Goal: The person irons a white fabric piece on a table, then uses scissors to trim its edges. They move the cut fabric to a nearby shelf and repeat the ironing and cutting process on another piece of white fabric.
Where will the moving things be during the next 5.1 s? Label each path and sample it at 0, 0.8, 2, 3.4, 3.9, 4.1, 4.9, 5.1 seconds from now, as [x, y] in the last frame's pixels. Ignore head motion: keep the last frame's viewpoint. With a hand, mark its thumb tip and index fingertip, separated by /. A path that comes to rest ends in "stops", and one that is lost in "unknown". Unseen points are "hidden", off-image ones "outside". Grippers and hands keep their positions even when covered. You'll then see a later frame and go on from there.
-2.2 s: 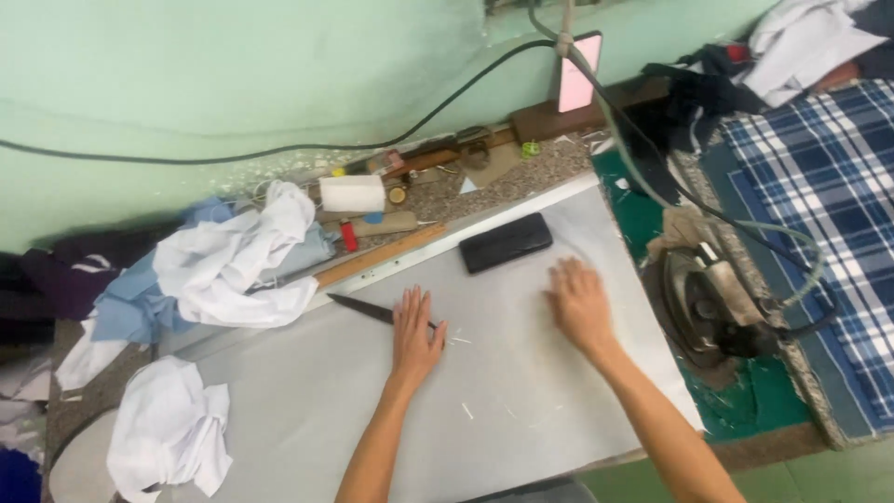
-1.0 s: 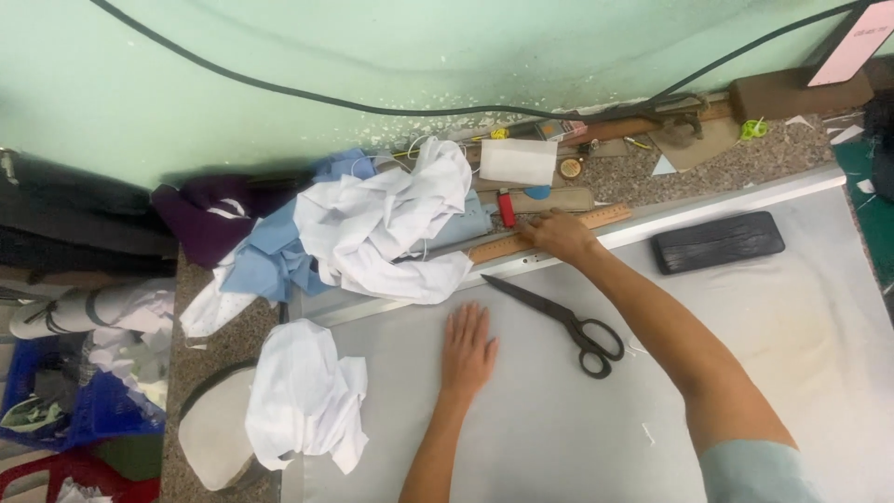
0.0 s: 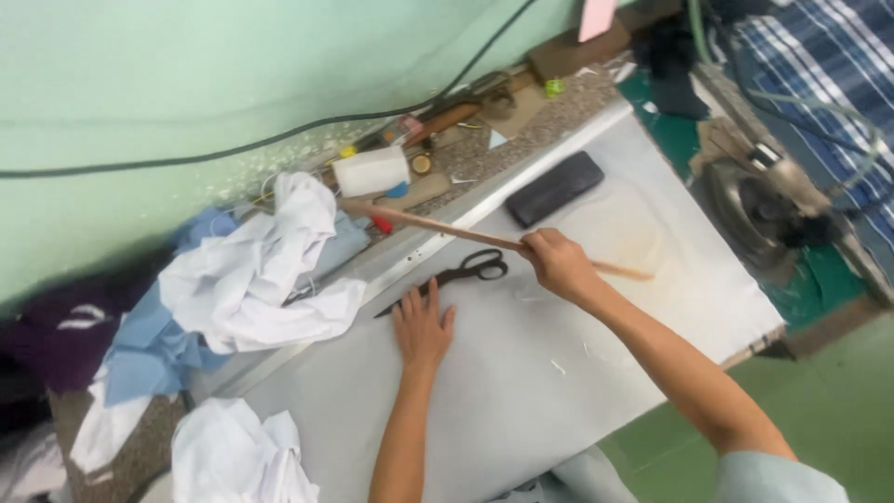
wooden ruler: [496, 242] [713, 496] [427, 232] [423, 216] [413, 220] stops
black scissors: [450, 277] [452, 280] [444, 276] [444, 276] [437, 284] [449, 287] [441, 255] [441, 255]
white striped fabric piece: [277, 319] [277, 319] [277, 319] [277, 319] [277, 319] [274, 318] [262, 411] [472, 403]
left hand: [452, 307]/[432, 282] [449, 319]/[435, 294] [454, 346]/[429, 331] [467, 319]/[432, 315] [403, 341]/[385, 336] [355, 305]/[330, 297] [329, 387]/[313, 382] [522, 335]/[517, 328]
right hand: [520, 251]/[527, 247] [689, 483]/[692, 498] [429, 246]/[423, 235] [435, 243]/[427, 234] [432, 299]/[417, 281] [437, 302]/[432, 292] [439, 340]/[419, 297] [513, 384]/[496, 342]

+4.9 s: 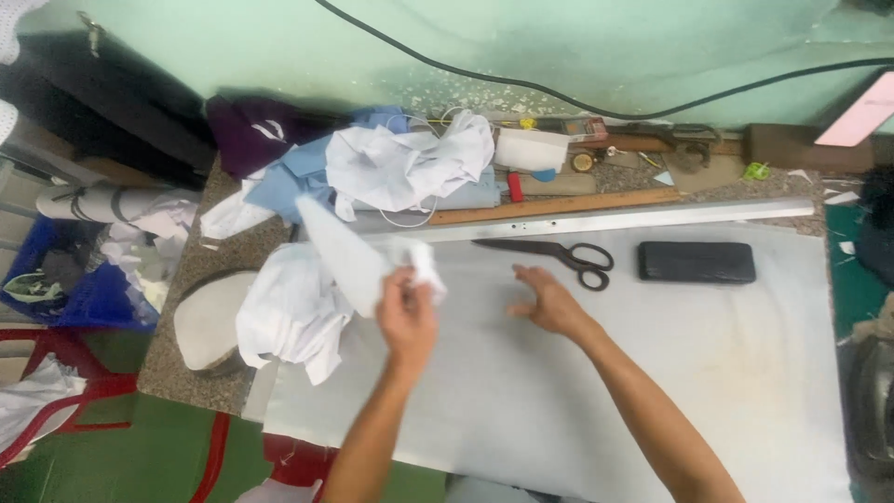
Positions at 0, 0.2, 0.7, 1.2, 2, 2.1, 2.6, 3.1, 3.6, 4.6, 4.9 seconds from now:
white striped fabric piece: [366, 265] [519, 378] [565, 358] [570, 362] [580, 368] [584, 416] [552, 428] [538, 419] [543, 435] [534, 430] [534, 430]
black rectangular block: [696, 261] [696, 261] [696, 261] [696, 261] [696, 261] [696, 261] [696, 261] [696, 261] [696, 261] [733, 375] [553, 420]
steam iron: [874, 412] [874, 412] [874, 412] [874, 412] [874, 412] [874, 412] [874, 412] [874, 412] [874, 412] outside [808, 426]
left hand: [422, 283]/[413, 271] [602, 350]/[600, 342] [445, 366]/[438, 361] [491, 387]/[492, 377] [473, 397]/[482, 390] [464, 445]/[453, 457] [449, 361]/[449, 359] [485, 473]/[473, 431] [679, 484]/[675, 436] [739, 408]/[722, 365] [570, 442]/[555, 415]
right hand: [510, 315]/[516, 271] [551, 392]/[558, 349] [688, 406]/[681, 375] [640, 415]/[638, 398] [683, 442]/[679, 436] [695, 502]/outside [677, 390]/[675, 376] [611, 490]/[629, 454] [768, 438]/[784, 416] outside [818, 457]/[814, 408]

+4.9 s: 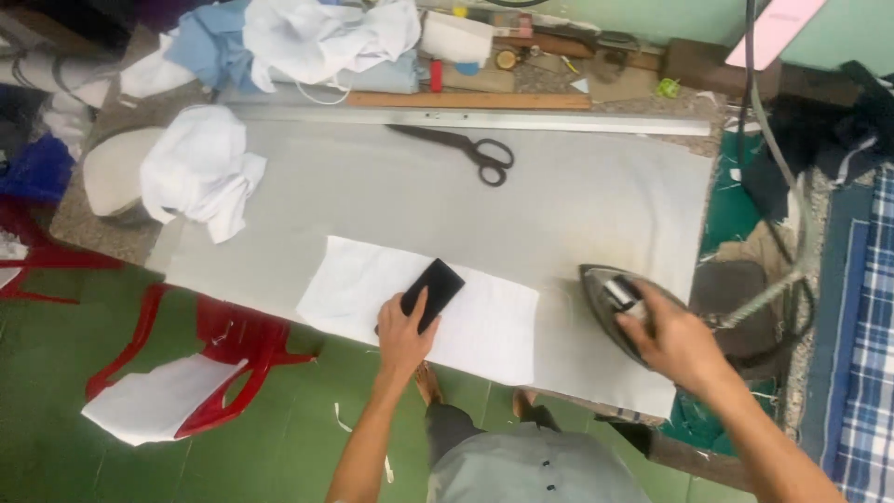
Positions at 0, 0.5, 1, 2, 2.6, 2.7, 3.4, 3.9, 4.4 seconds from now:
black rectangular block: [426, 296] [258, 245] [242, 240] [337, 161] [332, 146] stops
steam iron: [636, 314] [367, 291] [326, 238] [495, 318] [500, 310] [509, 307] [532, 306] [471, 280] [444, 266]
left hand: [438, 317]/[428, 291] [272, 257]/[251, 239] [258, 249]/[236, 234] [358, 182]/[354, 150] [478, 176]/[482, 144] [464, 190]/[470, 152] [412, 297]/[397, 263] [379, 269]/[364, 240] [370, 269]/[359, 240]
right hand: [617, 324]/[633, 289] [326, 304]/[343, 284] [286, 240]/[310, 226] [471, 288]/[497, 298] [482, 281]/[506, 294] [489, 277]/[513, 292] [495, 299]/[523, 290] [431, 279]/[455, 268] [401, 265]/[426, 255]

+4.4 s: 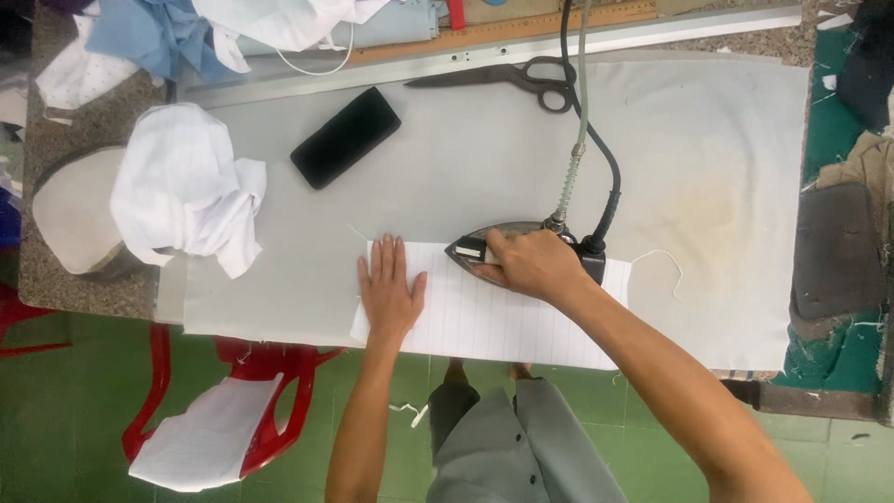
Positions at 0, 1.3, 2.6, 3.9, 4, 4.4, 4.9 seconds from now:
black rectangular block: [345, 137] [345, 137] [345, 137] [575, 336] [583, 318] [538, 280] [498, 266]
steam iron: [521, 257] [524, 261] [462, 239] [477, 263] [466, 261] [417, 254] [381, 247]
left hand: [423, 271]/[400, 240] [366, 273]/[351, 259] [360, 186]/[340, 161] [600, 356]/[587, 317] [608, 331]/[611, 294] [573, 288]/[574, 274] [535, 272]/[521, 278]
right hand: [477, 270]/[500, 251] [489, 270]/[483, 242] [430, 256]/[450, 238] [439, 287]/[458, 257] [428, 285]/[447, 255] [383, 277]/[401, 253] [344, 270]/[363, 246]

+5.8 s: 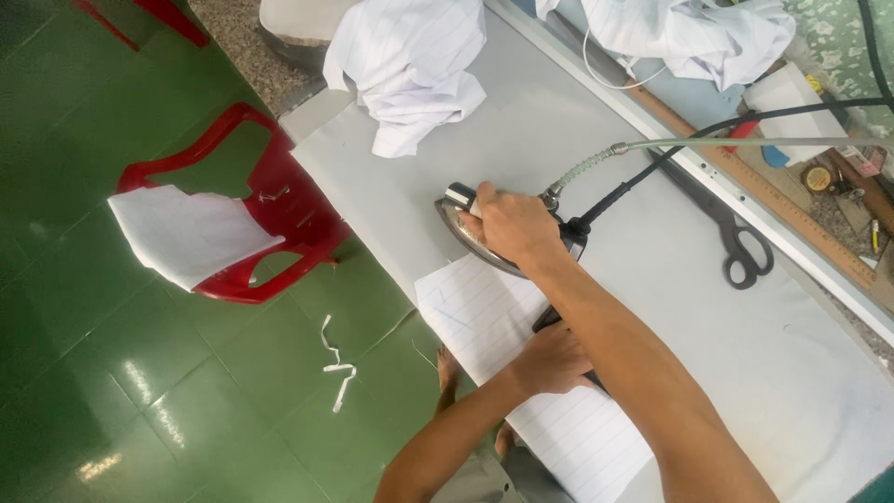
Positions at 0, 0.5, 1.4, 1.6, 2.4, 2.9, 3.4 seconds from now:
black rectangular block: [570, 341] [559, 357] [538, 325] [572, 347] [697, 265] [608, 368] [621, 375]
steam iron: [506, 228] [504, 230] [637, 419] [664, 457] [669, 472] [671, 477] [689, 477]
left hand: [601, 388]/[579, 366] [574, 390]/[592, 370] [518, 342]/[555, 313] [542, 360]/[587, 341] [666, 282]/[711, 264] [570, 377]/[613, 377] [582, 388]/[624, 378]
right hand: [465, 215]/[493, 212] [465, 216]/[492, 211] [619, 372]/[634, 390] [662, 414]/[666, 432] [677, 439]/[689, 461] [682, 439]/[692, 467] [714, 446]/[712, 472]

